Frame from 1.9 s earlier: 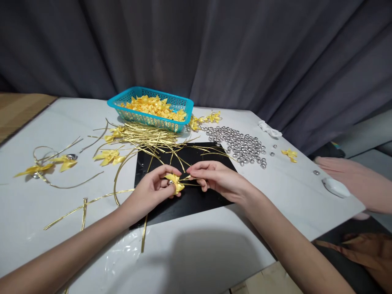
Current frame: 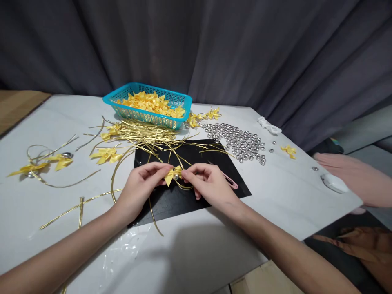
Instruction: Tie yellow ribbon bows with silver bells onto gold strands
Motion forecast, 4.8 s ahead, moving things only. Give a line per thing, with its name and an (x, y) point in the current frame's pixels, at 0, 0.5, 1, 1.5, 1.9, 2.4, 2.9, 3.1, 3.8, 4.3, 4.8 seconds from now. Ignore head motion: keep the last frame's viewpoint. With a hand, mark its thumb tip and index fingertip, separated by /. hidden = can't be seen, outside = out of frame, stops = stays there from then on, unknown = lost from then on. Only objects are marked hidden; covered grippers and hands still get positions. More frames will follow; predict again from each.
thin gold strand: (183, 187) (180, 166) (179, 173) (179, 180) (179, 186) (181, 181) hidden hidden hidden hidden hidden
left hand: (173, 167)/(174, 169) (173, 174)/(166, 177) (169, 176)/(164, 177) (169, 168)/(162, 168) (174, 171)/(169, 168) (174, 173)/(168, 165) (175, 171)/(173, 168) (175, 172)/(172, 169) (173, 165)/(171, 167) (174, 167)/(170, 168) (177, 171)/(175, 170)
right hand: (180, 170)/(184, 178) (181, 179)/(174, 179) (175, 182)/(172, 187) (179, 171)/(184, 169) (174, 177)/(178, 183) (194, 160)/(198, 148) (173, 175)/(179, 174) (172, 176)/(178, 177) (169, 174)/(184, 175) (167, 176)/(181, 173) (166, 179)/(180, 174)

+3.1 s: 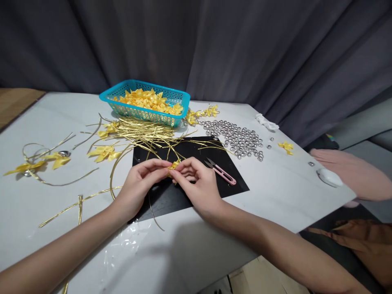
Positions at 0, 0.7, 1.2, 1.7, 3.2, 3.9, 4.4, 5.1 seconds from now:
thin gold strand: hidden hidden hidden hidden (175, 174) (177, 167) (179, 165) (179, 171)
right hand: (170, 172)/(177, 173) (167, 170)/(182, 171) (166, 172)/(180, 170) (165, 175)/(178, 170) (176, 169)/(180, 173) (180, 168)/(182, 169) (170, 178)/(180, 163) (183, 165)/(185, 171)

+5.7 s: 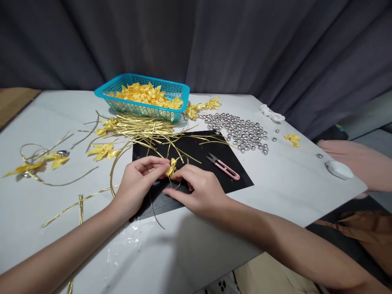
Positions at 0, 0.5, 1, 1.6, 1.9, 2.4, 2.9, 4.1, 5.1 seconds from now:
yellow ribbon bow with silver bell: (172, 167) (173, 168) (175, 176) (179, 174) (173, 173) (175, 167) (174, 164) (172, 165) (172, 168)
thin gold strand: (175, 183) (179, 155) (183, 164) (188, 175) (183, 169) (182, 165) (182, 161) (185, 161) (181, 175)
left hand: (171, 164)/(168, 163) (173, 164)/(170, 162) (178, 170)/(178, 170) (181, 170)/(180, 171) (178, 166)/(176, 166) (175, 164)/(174, 163) (173, 160)/(172, 160) (172, 159)/(170, 160) (171, 161)/(166, 161)
right hand: (166, 187)/(173, 183) (176, 170)/(177, 173) (174, 170)/(174, 172) (177, 164)/(184, 166) (175, 172)/(177, 172) (177, 174)/(173, 175) (182, 162)/(183, 164) (189, 153)/(193, 160) (175, 174)/(176, 171)

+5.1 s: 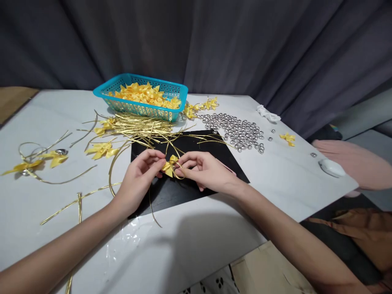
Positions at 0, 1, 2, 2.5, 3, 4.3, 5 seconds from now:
yellow ribbon bow with silver bell: (170, 166) (174, 162) (166, 160) (171, 167) (171, 159) stops
thin gold strand: (179, 173) (183, 171) (171, 175) (177, 180) (178, 169) (178, 165) (181, 161)
pink thread snips: (231, 171) hidden (218, 160) (212, 140) (200, 157) (190, 166) (190, 168)
left hand: (169, 160)/(164, 159) (176, 166)/(173, 157) (168, 152)/(164, 158) (172, 159)/(168, 166) (171, 158)/(166, 161) (166, 157)/(159, 162) (170, 162)/(163, 163)
right hand: (172, 172)/(174, 169) (180, 152)/(183, 160) (218, 166)/(224, 167) (210, 142)/(210, 147) (180, 161)/(187, 167) (176, 167)/(198, 177) (176, 168)/(198, 175)

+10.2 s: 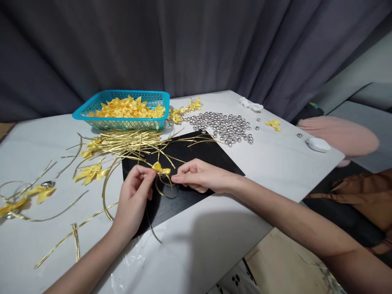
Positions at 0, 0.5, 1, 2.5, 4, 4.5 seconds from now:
yellow ribbon bow with silver bell: (161, 170) (160, 171) (154, 169) (174, 179) (157, 185) (164, 183)
thin gold strand: (167, 186) (168, 181) (169, 179) (185, 193) (169, 174) (170, 192)
pink thread snips: (178, 180) (178, 180) (184, 175) (184, 164) (178, 182) (178, 180)
left hand: (159, 168)/(153, 176) (158, 168)/(152, 173) (154, 165)/(148, 172) (172, 180)/(170, 179) (160, 168)/(163, 176) (162, 170)/(165, 177)
right hand: (167, 182)/(186, 185) (167, 184)/(188, 183) (174, 180)/(193, 177) (173, 169)/(184, 173) (166, 182)/(191, 193) (166, 179)/(190, 192)

